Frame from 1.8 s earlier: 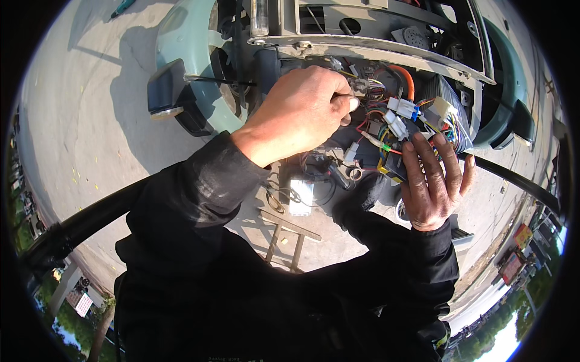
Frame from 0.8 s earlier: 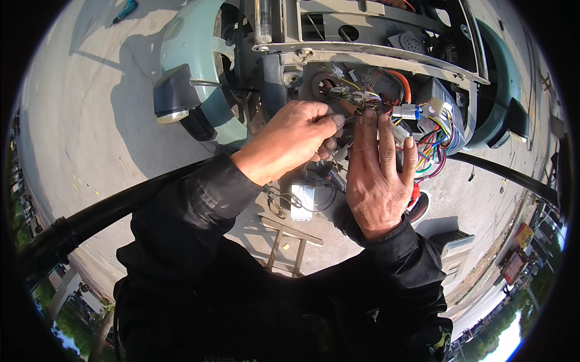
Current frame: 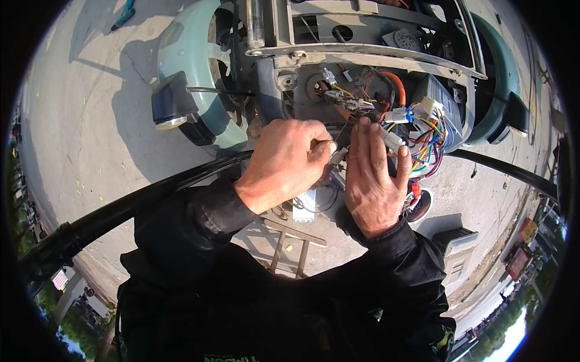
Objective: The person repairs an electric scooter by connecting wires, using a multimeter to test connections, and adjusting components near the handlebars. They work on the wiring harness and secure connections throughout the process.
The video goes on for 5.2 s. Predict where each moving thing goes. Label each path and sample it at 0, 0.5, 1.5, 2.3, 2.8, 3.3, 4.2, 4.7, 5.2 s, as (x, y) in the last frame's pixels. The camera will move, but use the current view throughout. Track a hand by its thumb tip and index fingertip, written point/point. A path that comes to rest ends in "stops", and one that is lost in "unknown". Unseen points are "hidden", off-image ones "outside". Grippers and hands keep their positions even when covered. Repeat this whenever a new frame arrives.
red digital multimeter: hidden hidden hidden hidden (368, 152) (368, 152) (421, 230) (480, 334) hidden
multicolored wiring harness with connectors: (388, 121) (389, 122) (386, 136) (393, 127) (401, 139) stops
left hand: (330, 145)/(321, 146) (331, 112)/(327, 95) (343, 137)/(331, 117) (325, 93)/(323, 86) (330, 135)/(312, 123) (279, 221)/(278, 210) (332, 211)/(335, 192) outside (331, 337)/(326, 319)
right hand: (358, 162)/(362, 127) (360, 167)/(364, 135) (357, 174)/(358, 150) (323, 239)/(314, 224) (369, 200)/(380, 188) (337, 186)/(346, 182) (423, 220)/(411, 213) unknown

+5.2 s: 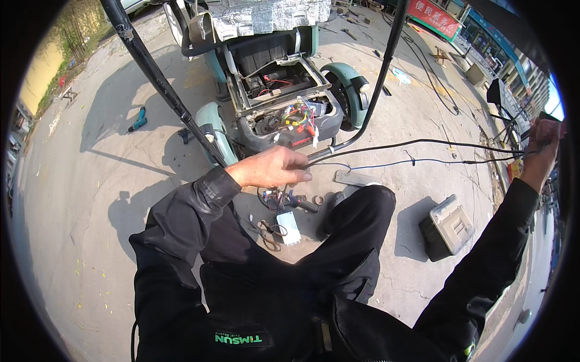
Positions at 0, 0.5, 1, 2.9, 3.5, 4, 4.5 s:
red digital multimeter: (545, 129) (330, 155) (265, 184) hidden (182, 106) (113, 153) (68, 137)
left hand: (308, 182)/(301, 182) (281, 220)/(276, 189) (258, 185)/(266, 172) (156, 133)/(161, 126) (126, 239)/(114, 220) (106, 181)/(112, 170) (65, 167)/(63, 158)
right hand: (544, 126)/(541, 122) (319, 173)/(325, 163) (280, 204)/(285, 182) unknown

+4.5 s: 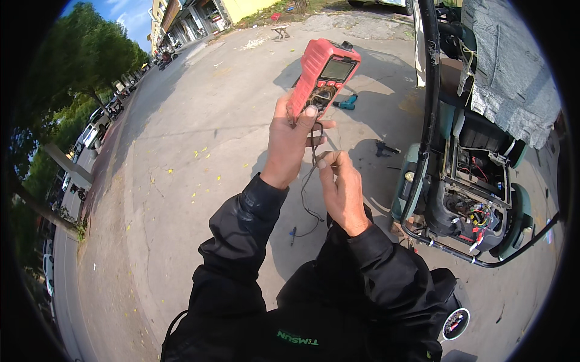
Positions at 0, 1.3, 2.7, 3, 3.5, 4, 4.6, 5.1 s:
red digital multimeter: (322, 80) (133, 25) (301, 109) (347, 138) (381, 167) (391, 165) (405, 150) (405, 150)
red-tipped test probe with blue lead: hidden hidden (444, 256) (395, 194) (395, 197) (384, 206) (387, 218) (377, 183)
left hand: (314, 105)/(305, 91) (137, 25)/(138, 25) (295, 118)/(293, 117) (345, 140)/(341, 140) (377, 165)/(374, 167) (386, 169)/(379, 166) (394, 161)/(397, 162) (385, 190)/(389, 177)
right hand: (320, 163)/(325, 165) (375, 142)/(376, 143) (443, 259)/(441, 244) (391, 208)/(388, 191) (388, 206)/(385, 193) (379, 212)/(378, 201) (381, 219)/(383, 212) (385, 177)/(378, 178)

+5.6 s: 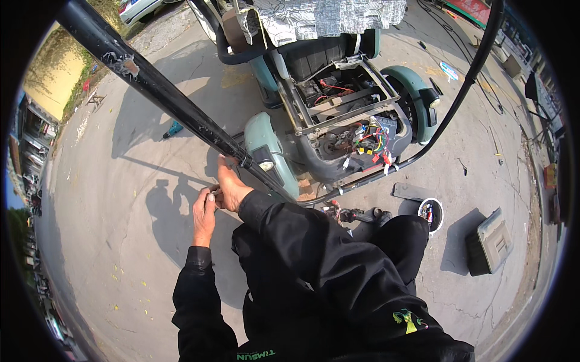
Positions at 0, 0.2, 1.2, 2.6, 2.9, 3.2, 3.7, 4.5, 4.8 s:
red-tipped test probe with blue lead: (214, 190) (195, 183) (306, 154) (326, 151) stops
left hand: (210, 194)/(215, 190) (191, 186)/(195, 182) (272, 141)/(273, 136) (331, 153)/(334, 155) (335, 151)/(338, 156) (336, 150)/(338, 155) (338, 149)/(341, 155) stops
right hand: (221, 157)/(213, 178) (204, 164)/(201, 182) (321, 153)/(316, 152) (352, 167)/(353, 166) (350, 165)/(351, 165) (348, 167)/(351, 159) (350, 161)/(350, 155) (354, 154)/(349, 157) (354, 156)/(348, 158)

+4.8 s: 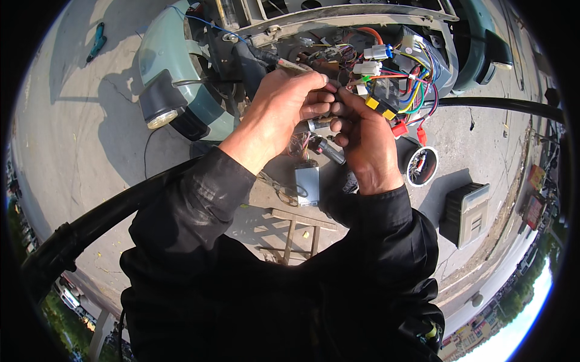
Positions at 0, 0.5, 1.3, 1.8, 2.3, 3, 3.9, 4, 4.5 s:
red-tipped test probe with blue lead: (297, 70) (294, 67) (298, 69) (292, 72) (290, 72) (277, 64) (302, 77) stops
left hand: (325, 78)/(329, 82) (330, 75)/(331, 78) (334, 76)/(335, 80) (325, 77)/(320, 78) (319, 76)/(309, 76) (307, 68)/(304, 73) (290, 82)/(292, 88) (291, 86)/(290, 90) (293, 91)/(293, 92)
right hand: (347, 91)/(334, 90) (344, 104)/(341, 103) (341, 103)/(345, 90) (335, 99)/(336, 94) (329, 95)/(324, 97) (318, 96)/(320, 92) (333, 94)/(324, 106) (332, 95)/(325, 103) (333, 108)/(338, 112)

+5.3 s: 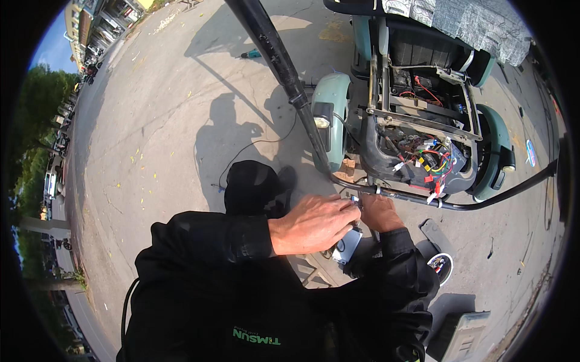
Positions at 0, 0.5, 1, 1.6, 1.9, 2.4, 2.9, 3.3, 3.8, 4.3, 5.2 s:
red digital multimeter: hidden (332, 85) (332, 85) (332, 85) (332, 85) (332, 85) (332, 85) (332, 85) (332, 85) (332, 85) (345, 93)
black test lead with alligator clip: (219, 187) (219, 187) (221, 193) (208, 124) (199, 35) outside outside outside outside outside (324, 6)
left hand: (346, 222)/(349, 212) (232, 198)/(234, 202) (234, 203)/(232, 201) (216, 154)/(219, 145) (212, 77)/(215, 64) (208, 48)/(218, 41) (213, 16)/(220, 14) outside outside (333, 6)/(334, 10) (327, 11)/(327, 13)
right hand: (358, 209)/(363, 204) (365, 235)/(374, 232) (311, 243)/(317, 242) (224, 161)/(243, 158) (209, 58)/(228, 57) outside outside outside outside (326, 75)/(328, 82) (345, 95)/(347, 101)

